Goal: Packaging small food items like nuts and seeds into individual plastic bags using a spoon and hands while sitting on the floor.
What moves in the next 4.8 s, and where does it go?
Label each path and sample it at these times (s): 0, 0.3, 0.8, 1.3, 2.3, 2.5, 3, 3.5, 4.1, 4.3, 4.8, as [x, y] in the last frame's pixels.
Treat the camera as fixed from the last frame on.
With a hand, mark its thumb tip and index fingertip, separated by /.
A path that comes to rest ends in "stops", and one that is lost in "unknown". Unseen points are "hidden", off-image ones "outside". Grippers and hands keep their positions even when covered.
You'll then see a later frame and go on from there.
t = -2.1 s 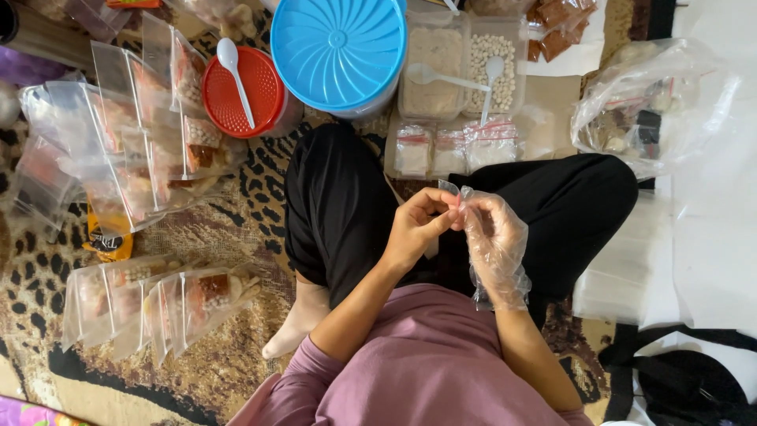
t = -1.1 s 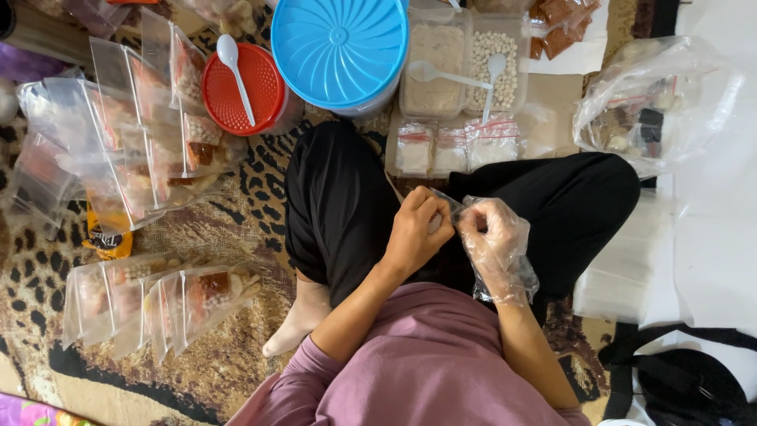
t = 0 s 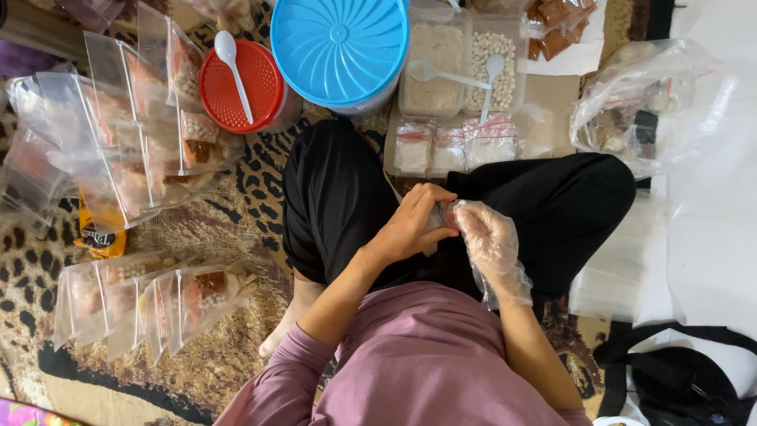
small clear zip bag: [442, 215] [439, 212] [436, 215] [433, 209] [431, 173] stops
white plastic spoon: [491, 83] [491, 83] [491, 83] [491, 83] [491, 83] [491, 83] [491, 83] [491, 83] [511, 60] [522, 36] [508, 33]
clear rectangular container lid: [496, 65] [496, 65] [496, 65] [496, 65] [497, 73] [513, 65] [453, 67] [436, 66] stops
left hand: [457, 233]/[453, 201] [459, 234]/[452, 193] [453, 231]/[452, 201] [451, 231]/[445, 193] [449, 178]/[439, 165] stops
right hand: [456, 213]/[452, 215] [457, 207]/[443, 214] [434, 223]/[435, 216] [447, 208]/[440, 210] [517, 100]/[523, 106] [539, 97]/[539, 104] [485, 110]/[486, 106] [504, 136]/[501, 119] [502, 81]/[496, 80] [526, 37]/[524, 38] [532, 20]/[525, 20]

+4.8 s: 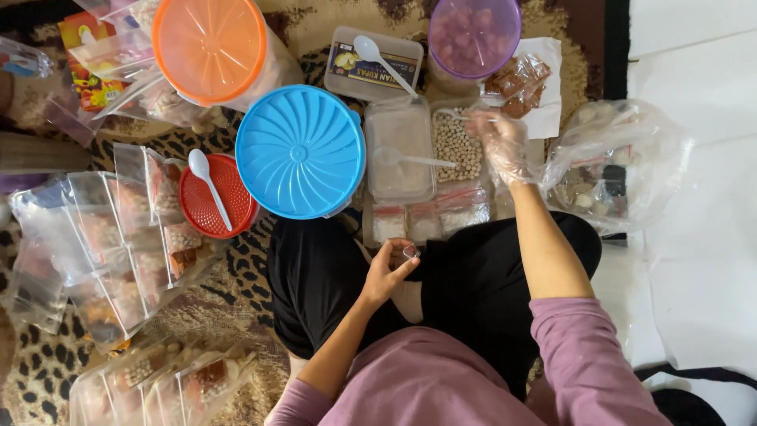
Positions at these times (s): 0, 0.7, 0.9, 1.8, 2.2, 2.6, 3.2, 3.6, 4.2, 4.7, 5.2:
small clear zip bag: [406, 256] [404, 243] [411, 228] [429, 204] [398, 221] [402, 224] [416, 215] [418, 213] [407, 218] [416, 214] [418, 215]
white plastic spoon: [464, 116] [486, 165] [498, 166] [469, 205] [491, 170] [492, 171] [515, 182] [487, 206] [485, 172] [513, 186] [496, 196]
left hand: [419, 260]/[411, 245] [419, 252]/[409, 232] [428, 238]/[414, 213] [453, 212]/[434, 183] [416, 223]/[399, 201] [421, 229]/[402, 206] [436, 224]/[416, 197] [442, 223]/[420, 194] [426, 223]/[406, 198] [438, 224]/[418, 199] [441, 224]/[420, 196]
right hand: [481, 113]/[476, 112] [508, 163]/[492, 160] [527, 164]/[512, 159] [483, 203]/[479, 207] [508, 167]/[500, 172] [519, 167]/[506, 167] [553, 182]/[536, 181] [511, 202]/[501, 207] [506, 167]/[491, 167] [550, 184]/[532, 184] [524, 193]/[514, 195]

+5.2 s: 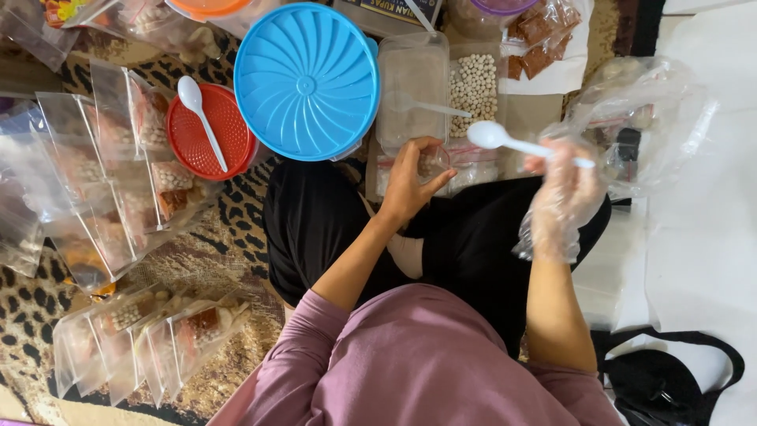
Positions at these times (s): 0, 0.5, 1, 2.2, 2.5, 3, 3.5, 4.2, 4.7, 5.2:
small clear zip bag: [433, 162] [417, 176] [419, 170] [423, 159] [439, 153] [409, 157] [378, 174] [432, 154] [432, 152] [428, 168]
white plastic spoon: [520, 144] [489, 130] [508, 132] [527, 130] [507, 150] [536, 123] [492, 130] [512, 146] [514, 139] [477, 96]
left hand: [457, 174]/[438, 142] [436, 182]/[417, 158] [440, 175]/[422, 150] [443, 167]/[424, 140] [462, 165]/[443, 134] [431, 166]/[412, 136] [400, 175]/[383, 156] [452, 166]/[434, 136] [453, 163]/[434, 132] [449, 182]/[429, 149]
right hand: [558, 138]/[544, 140] [512, 122]/[504, 123] [542, 129]/[528, 128] [572, 124]/[554, 124] [548, 140]/[533, 143] [566, 126]/[558, 123] [515, 122]/[505, 123] [563, 137]/[542, 140] [562, 141]/[545, 139] [493, 138]/[509, 116]

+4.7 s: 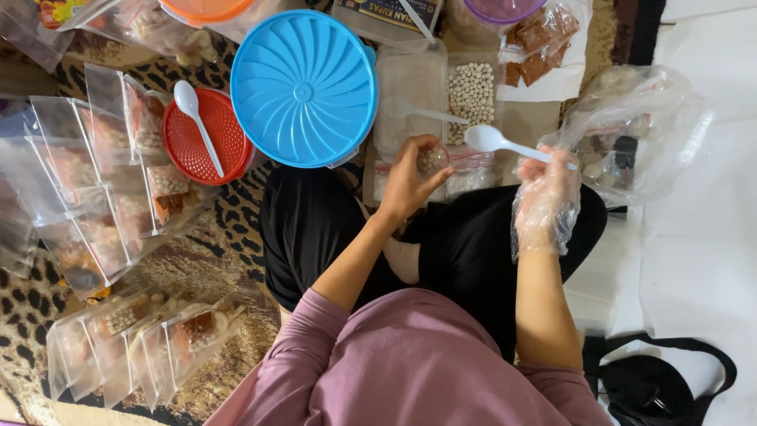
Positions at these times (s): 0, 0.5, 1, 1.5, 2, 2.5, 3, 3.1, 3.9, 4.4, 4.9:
small clear zip bag: [432, 160] [428, 176] [431, 207] [424, 249] [426, 256] [435, 263] [431, 265] [430, 270] stops
white plastic spoon: [513, 147] [477, 103] [464, 97] stops
left hand: [452, 171]/[434, 140] [448, 190]/[428, 156] [453, 221]/[438, 187] [436, 256]/[434, 237] [433, 255]/[436, 236] [436, 246]/[437, 239] [432, 252]/[432, 247] [431, 257]/[430, 252] [431, 262]/[430, 256] [427, 256]/[428, 254] [421, 250]/[422, 247]
right hand: [562, 151]/[544, 148] [493, 146]/[509, 124] [437, 218]/[437, 211] [430, 261]/[429, 256] [433, 271]/[431, 268] [442, 253]/[451, 246] [437, 250]/[442, 251] [433, 258]/[437, 259] [429, 270]/[432, 269] [425, 267]/[429, 271] [431, 264]/[447, 277]

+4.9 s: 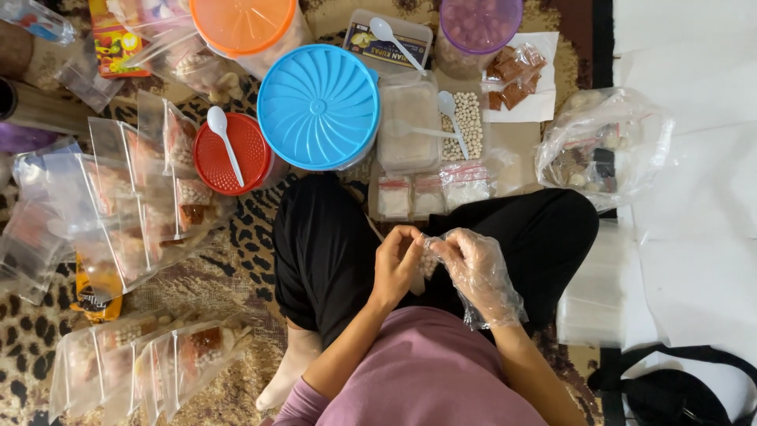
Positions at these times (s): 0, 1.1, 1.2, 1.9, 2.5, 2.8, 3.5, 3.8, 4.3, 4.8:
small clear zip bag: [428, 258] [378, 224] [377, 223] [379, 223] [379, 220] [381, 221] [341, 164] [315, 115] stops
clear rectangular container lid: [409, 123] [409, 121] [410, 121] [467, 121] [470, 123] [465, 124] stops
left hand: [421, 239]/[422, 238] [388, 229]/[378, 211] [387, 231]/[379, 209] [387, 225]/[385, 212] [386, 224]/[380, 208] [388, 223]/[380, 208] [344, 165]/[320, 138] [316, 115]/[284, 87] [429, 210]/[433, 197] [428, 213]/[430, 195]
right hand: [430, 242]/[446, 256] [430, 157]/[438, 163] [436, 161]/[440, 163] [493, 156]/[492, 160] [503, 159]/[501, 159] [488, 155]/[491, 152] [509, 149]/[515, 142] [502, 154]/[508, 144] [495, 160]/[497, 157] [492, 160]/[493, 159]

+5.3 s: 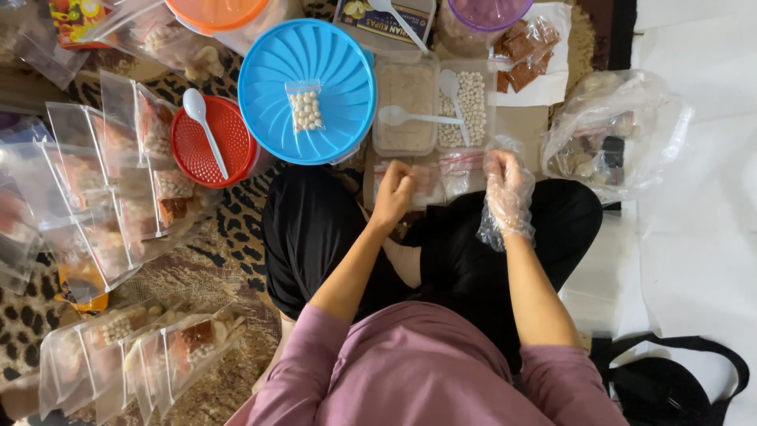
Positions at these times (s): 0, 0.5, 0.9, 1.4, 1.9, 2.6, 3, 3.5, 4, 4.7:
small clear zip bag: [416, 181] [421, 208] [420, 229] [418, 240] [416, 229] [401, 231] [412, 257] [415, 254] [416, 252] [389, 212]
left hand: [411, 177]/[411, 175] [401, 213]/[396, 206] [417, 235]/[420, 220] [422, 251]/[425, 237] [420, 248]/[418, 245] [418, 250]/[413, 244] [437, 273]/[430, 237] [438, 271]/[430, 233] [438, 269]/[428, 237] [408, 227]/[393, 197]
right hand: [491, 156]/[490, 157] [431, 219]/[436, 220] [411, 247]/[420, 245] [432, 263]/[429, 259] [421, 256]/[425, 263] [420, 242]/[422, 256] [420, 255]/[424, 264] [422, 249]/[426, 240] [433, 250]/[440, 227] [426, 203]/[434, 189]

